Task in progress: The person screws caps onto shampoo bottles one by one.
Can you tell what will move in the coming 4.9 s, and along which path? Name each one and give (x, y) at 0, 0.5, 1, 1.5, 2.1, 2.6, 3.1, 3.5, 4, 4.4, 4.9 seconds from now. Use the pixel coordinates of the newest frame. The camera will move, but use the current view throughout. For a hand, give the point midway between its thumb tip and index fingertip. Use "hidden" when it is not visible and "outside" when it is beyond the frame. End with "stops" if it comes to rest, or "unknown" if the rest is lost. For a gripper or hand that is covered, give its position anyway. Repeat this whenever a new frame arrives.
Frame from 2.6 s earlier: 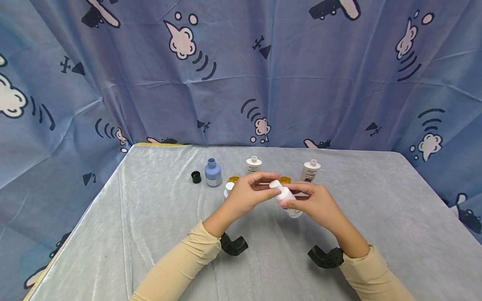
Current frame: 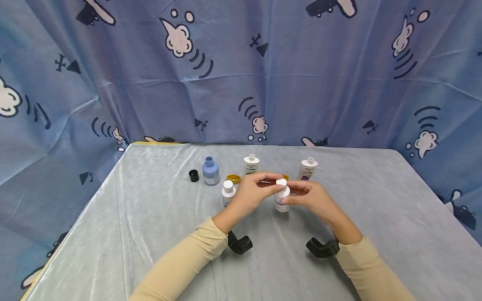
small white bottle: (282, 199) (289, 200) (290, 203) stops
white screw cap: (282, 183) (288, 185) (291, 189) stops
left hand: (292, 182) (299, 185) (301, 188) (303, 188) (274, 166) (225, 155) (202, 159) (201, 165) (202, 168) (204, 170) (206, 172)
right hand: (288, 192) (294, 192) (295, 196) (301, 192) (289, 172) (252, 164) (230, 158) (221, 159) (219, 162) (218, 164) (218, 167)

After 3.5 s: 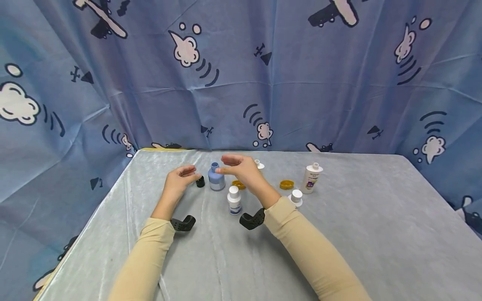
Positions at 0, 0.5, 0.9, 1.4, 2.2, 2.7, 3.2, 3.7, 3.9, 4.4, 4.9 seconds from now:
blue bottle: (217, 177) (217, 177) (217, 177) (216, 177) (216, 173) (228, 156) (253, 167) (268, 176) (271, 181) (273, 190) (274, 196)
black screw cap: (200, 181) (200, 181) (200, 181) (201, 180) (199, 177) (201, 169) (213, 167) (238, 168) (246, 170) (253, 173) (253, 174)
left hand: (206, 170) (208, 173) (209, 175) (211, 178) (209, 175) (212, 167) (223, 165) (248, 167) (256, 169) (262, 172) (261, 173)
right hand: (226, 164) (224, 167) (223, 169) (223, 172) (223, 170) (235, 154) (261, 163) (276, 173) (278, 176) (279, 185) (278, 190)

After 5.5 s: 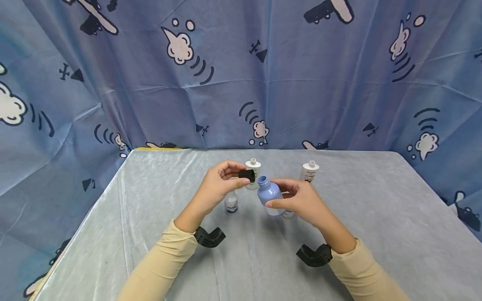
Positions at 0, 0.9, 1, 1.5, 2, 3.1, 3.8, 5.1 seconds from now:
black screw cap: (247, 176) (250, 179) (250, 180) (252, 183) (254, 186) stops
left hand: (257, 175) (258, 176) (260, 177) (263, 180) (265, 183) (262, 182) stops

